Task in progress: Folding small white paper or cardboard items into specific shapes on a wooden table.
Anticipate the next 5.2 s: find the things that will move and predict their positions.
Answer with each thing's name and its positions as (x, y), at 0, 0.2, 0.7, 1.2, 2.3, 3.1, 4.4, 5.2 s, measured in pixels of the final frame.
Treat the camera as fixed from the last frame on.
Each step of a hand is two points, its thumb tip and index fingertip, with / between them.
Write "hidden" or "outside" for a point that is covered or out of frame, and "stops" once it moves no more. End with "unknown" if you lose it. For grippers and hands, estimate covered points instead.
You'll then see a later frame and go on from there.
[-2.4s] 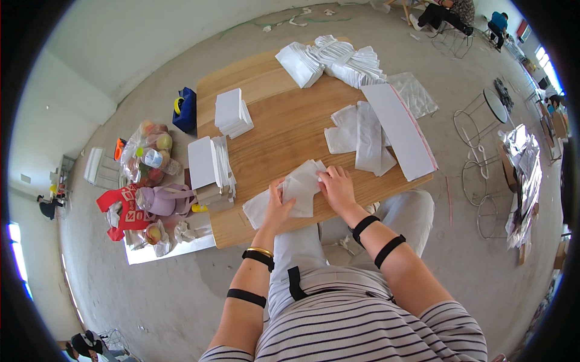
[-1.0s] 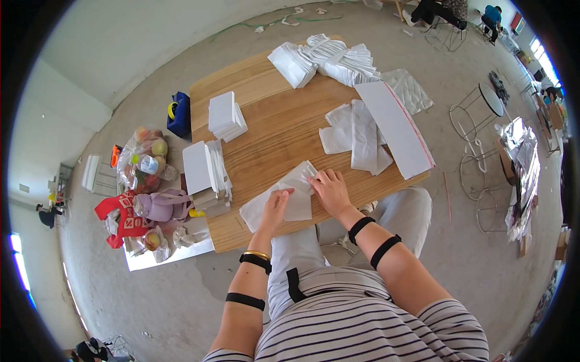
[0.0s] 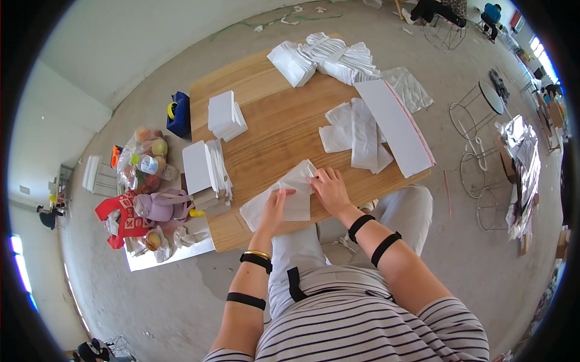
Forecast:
left hand: (281, 188)/(293, 194) (279, 189)/(291, 193) (276, 188)/(285, 185) (279, 188)/(291, 193) stops
right hand: (314, 186)/(311, 179) (311, 186)/(311, 182) (301, 196)/(300, 187) (311, 187)/(312, 184) (314, 184)/(312, 177) (311, 186)/(311, 180) (313, 185)/(314, 183) (318, 180)/(318, 176)

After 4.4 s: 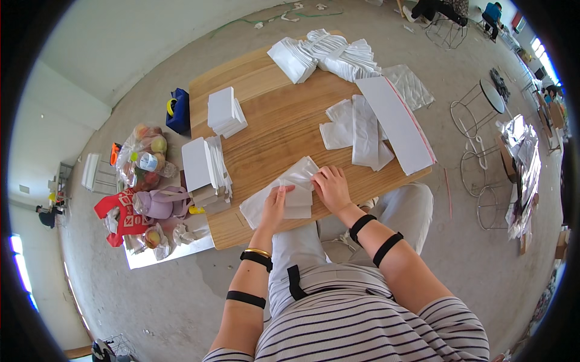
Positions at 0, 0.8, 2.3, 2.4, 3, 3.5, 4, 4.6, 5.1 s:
bunch of white paper sleeves: (281, 196) (282, 197) (281, 197) (281, 197) (285, 198) (282, 193) (285, 196) (341, 165) (359, 137)
left hand: (282, 186)/(291, 188) (281, 185)/(292, 192) (281, 185)/(293, 195) (281, 186)/(292, 194) (284, 185)/(291, 185) (275, 173)/(290, 179) (294, 201)/(309, 196) (310, 164)/(307, 158) (333, 130)/(329, 125)
right hand: (315, 182)/(315, 180) (320, 177)/(320, 173) (311, 178)/(314, 176) (310, 181)/(314, 180) (303, 209)/(301, 189) (298, 203)/(296, 180) (316, 179)/(310, 182) (368, 171)/(364, 170) (390, 154)/(384, 152)

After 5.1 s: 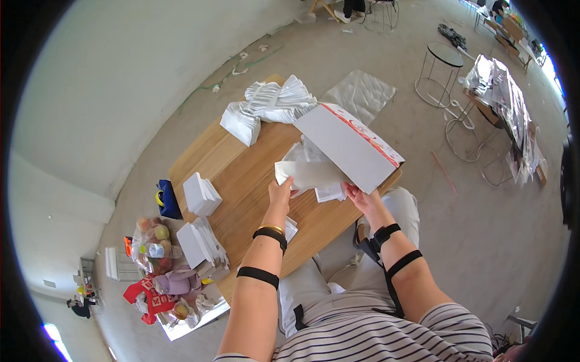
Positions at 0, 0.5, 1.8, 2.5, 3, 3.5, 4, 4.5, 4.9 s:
stack of white paper sleeves: (286, 230) (286, 230) (286, 230) (286, 230) (286, 230) (286, 230) (268, 245) stops
left hand: (292, 176)/(289, 172) (267, 220)/(259, 214) (293, 259)/(277, 244) (293, 260)/(276, 244) (294, 256)/(277, 241) (292, 259)/(276, 244) (289, 256)/(273, 242) (273, 241)/(261, 230) (273, 240)/(262, 229)
right hand: (356, 174)/(350, 174) (357, 183)/(353, 183) (284, 219)/(289, 220) outside outside (297, 223)/(292, 215) (290, 225)/(287, 220) (288, 229)/(279, 218) (287, 220)/(292, 214)

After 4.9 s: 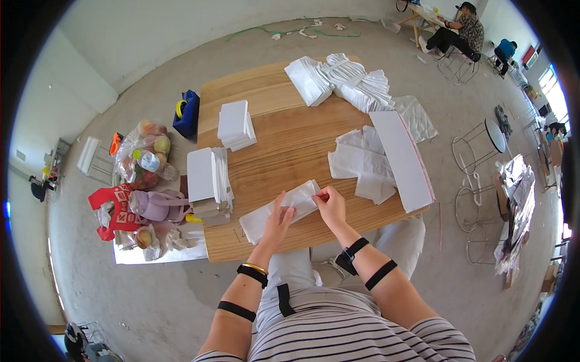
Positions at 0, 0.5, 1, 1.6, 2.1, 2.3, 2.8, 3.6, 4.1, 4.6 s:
left hand: (291, 208)/(282, 192) (288, 206)/(285, 193) (286, 203)/(288, 214) (282, 204)/(287, 204) (288, 208)/(294, 212) (286, 206)/(291, 210) (274, 199)/(285, 200) (278, 200)/(286, 199) (277, 200)/(291, 210) (274, 199)/(290, 209)
right hand: (313, 196)/(319, 192) (314, 202)/(317, 200) (304, 215)/(308, 212) (302, 221)/(304, 218) (316, 205)/(314, 200) (314, 204)/(314, 198) (304, 213)/(303, 208) (311, 203)/(315, 193) (316, 204)/(315, 198) (313, 203)/(315, 200)

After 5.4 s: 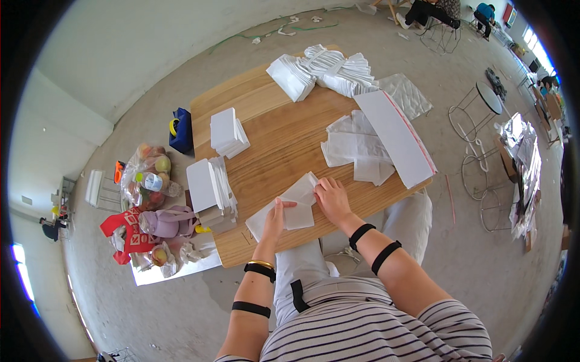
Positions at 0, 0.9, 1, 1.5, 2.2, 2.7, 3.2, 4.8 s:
left hand: (276, 197)/(295, 206) (273, 199)/(286, 197) (275, 199)/(289, 200) (278, 199)/(294, 206) unknown
right hand: (316, 194)/(317, 192) (307, 210)/(306, 206) (310, 207)/(308, 203) (316, 194)/(314, 190) (315, 196)/(315, 193) (306, 205)/(306, 204) (318, 196)/(317, 194) (309, 193)/(309, 183)

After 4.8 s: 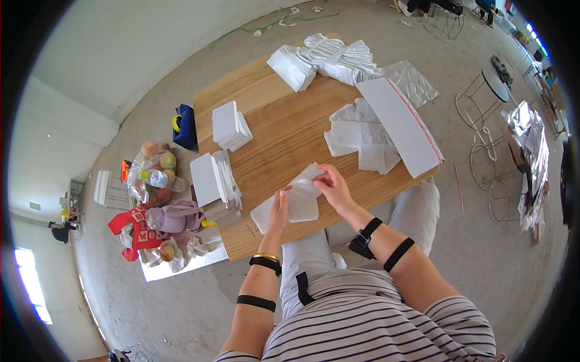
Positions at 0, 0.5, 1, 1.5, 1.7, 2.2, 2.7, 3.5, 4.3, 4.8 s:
right hand: (315, 183)/(314, 173) (324, 187)/(322, 183) (318, 184)/(317, 174) (326, 188)/(324, 183) (324, 187)/(324, 185) (312, 201)/(313, 194) (325, 188)/(324, 185) (324, 184)/(322, 178) (311, 189)/(309, 183) (324, 187)/(324, 185)

